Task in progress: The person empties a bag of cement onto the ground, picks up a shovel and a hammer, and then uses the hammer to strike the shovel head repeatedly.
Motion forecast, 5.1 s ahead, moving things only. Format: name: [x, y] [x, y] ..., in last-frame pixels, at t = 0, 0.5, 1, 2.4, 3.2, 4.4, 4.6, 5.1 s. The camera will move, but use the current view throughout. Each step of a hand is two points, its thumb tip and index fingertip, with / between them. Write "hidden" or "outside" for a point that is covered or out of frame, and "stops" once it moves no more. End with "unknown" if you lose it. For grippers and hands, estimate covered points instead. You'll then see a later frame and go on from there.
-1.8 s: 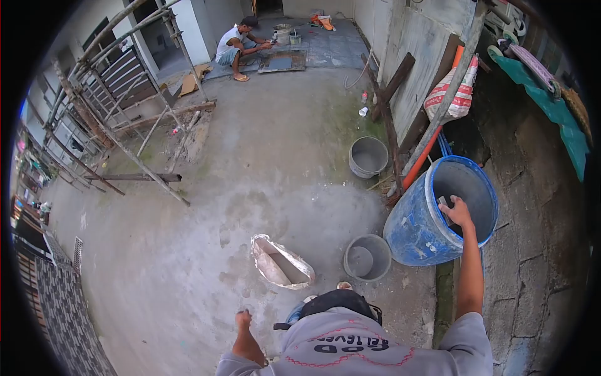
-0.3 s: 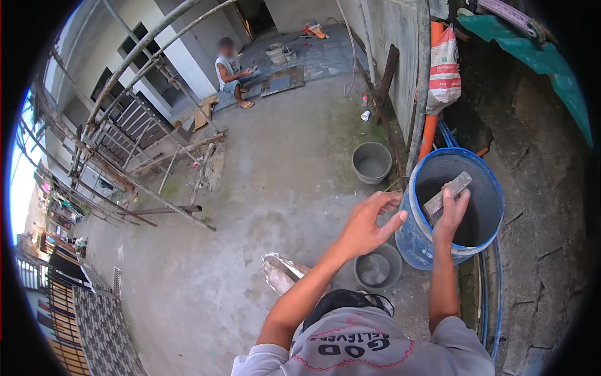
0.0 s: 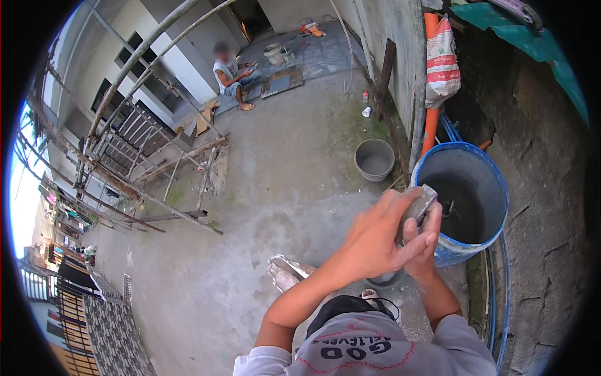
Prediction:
metal shovel with T-handle: [427, 205] [394, 233] [401, 241] [353, 279] [319, 270] [294, 305] [286, 316] [256, 346]
left hand: [426, 236]/[415, 193] [308, 272]/[289, 260] [299, 325]/[279, 299] [251, 356]/[245, 349] [257, 365]/[263, 366] outside outside outside
right hand: [410, 223]/[420, 198] [324, 271]/[330, 249] [427, 225]/[416, 229] [314, 302]/[319, 303] [292, 302]/[295, 300] [276, 342]/[280, 338] [268, 350]/[273, 346] [256, 369]/[260, 365]

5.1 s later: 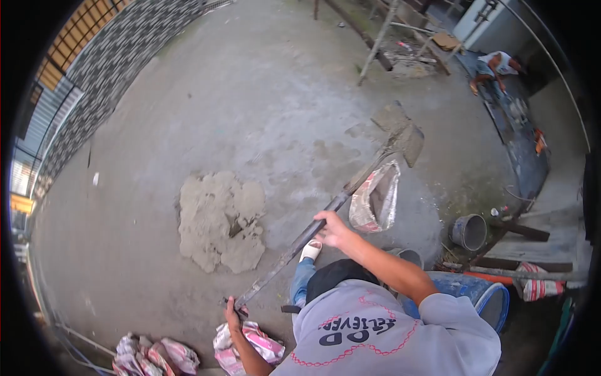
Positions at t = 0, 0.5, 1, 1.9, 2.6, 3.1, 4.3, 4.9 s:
metal shovel with T-handle: [340, 199] [289, 207] [269, 209] [285, 180] [289, 176] [295, 173] [319, 149] [321, 152]
open white and red cement bag: [376, 197] [376, 197] [376, 197] [376, 197] [376, 197] [380, 197] [391, 160] [442, 146]
left hand: [229, 297]/[238, 301] [230, 296]/[235, 302] [240, 234]/[242, 243] [256, 179]/[250, 183] [251, 183]/[249, 192] [242, 174]/[240, 187] [277, 145]/[274, 158] [285, 140]/[281, 154]
right hand: [315, 216]/[316, 216] [292, 204]/[291, 208] [371, 251]/[370, 250] [538, 171]/[547, 168] [444, 221]/[447, 216] [379, 227]/[376, 238] [385, 202]/[385, 206] [440, 186]/[441, 187]

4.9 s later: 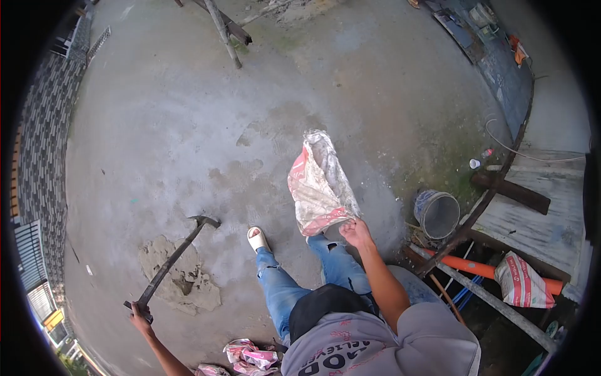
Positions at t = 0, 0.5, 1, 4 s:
open white and red cement bag: [320, 185] [392, 163] [396, 188] [396, 188]
left hand: [131, 302]/[139, 305] [133, 299]/[141, 303] [133, 290]/[139, 297] unknown
right hand: [353, 216]/[352, 221] [402, 204]/[401, 205] [378, 213]/[376, 214] unknown

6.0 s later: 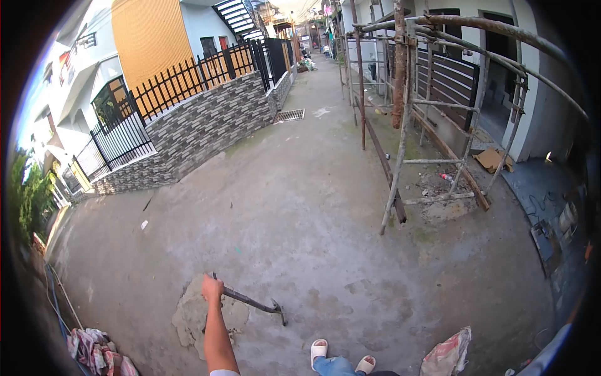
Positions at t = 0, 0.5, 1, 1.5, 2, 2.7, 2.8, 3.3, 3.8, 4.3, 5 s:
metal shovel with T-handle: [246, 300] [245, 301] [245, 302] [245, 300] [248, 298] [252, 295] [251, 296] [252, 301] [249, 303] [260, 298] [299, 281]

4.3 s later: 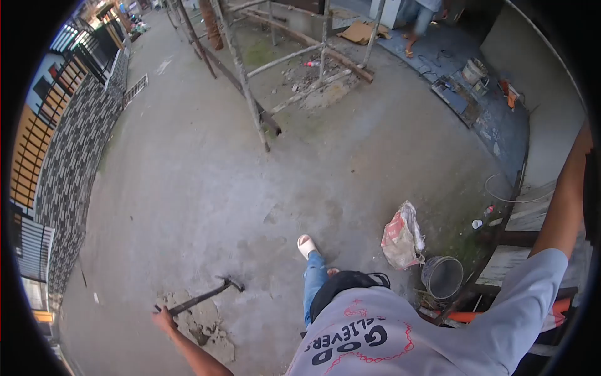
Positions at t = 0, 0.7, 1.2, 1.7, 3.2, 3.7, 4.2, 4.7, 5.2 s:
metal shovel with T-handle: [197, 301] [210, 265] [260, 200] [259, 197] [180, 197] [141, 144] [120, 92] [153, 57] [193, 91]
orange-handled claw hammer: hidden outside outside [423, 12] [237, 63] [195, 96] [144, 98] [168, 79] [184, 71]
left hand: [163, 309]/[155, 312] [188, 271]/[181, 266] [234, 236]/[222, 228] [231, 214]/[225, 216] [178, 204]/[179, 200] [132, 157]/[133, 154] [108, 104]/[109, 101] [115, 71]/[116, 70] [149, 107]/[148, 109]

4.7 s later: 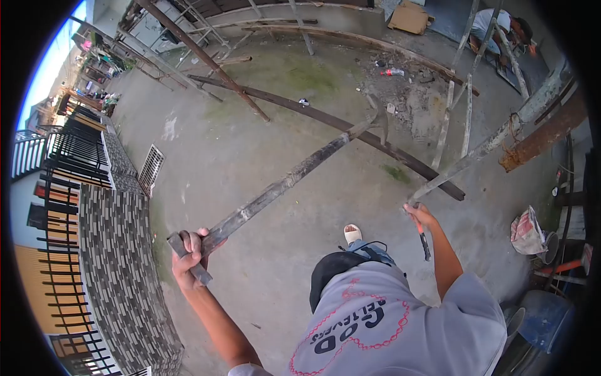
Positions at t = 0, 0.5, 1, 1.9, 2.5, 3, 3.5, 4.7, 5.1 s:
metal shovel with T-handle: [300, 171] [306, 168] [319, 169] [321, 183] [321, 181] [320, 177] stops
orange-handled claw hammer: [421, 232] [387, 179] [351, 113] [347, 108] [347, 110] [394, 57] [346, 60] [349, 63] [347, 88]
left hand: [200, 256]/[192, 249] [245, 220]/[245, 224] [241, 222]/[242, 227] [244, 234]/[245, 239] [241, 230]/[242, 234] [239, 222]/[240, 227] [239, 226]/[240, 229] [234, 216]/[235, 220] [235, 214]/[236, 218]
right hand: [407, 205]/[411, 212] [399, 191]/[399, 187] [367, 140]/[369, 145] [359, 129]/[364, 132] [358, 136]/[364, 140] [362, 61]/[368, 62] [359, 88]/[361, 94] [358, 90]/[361, 95] [358, 116]/[363, 121]

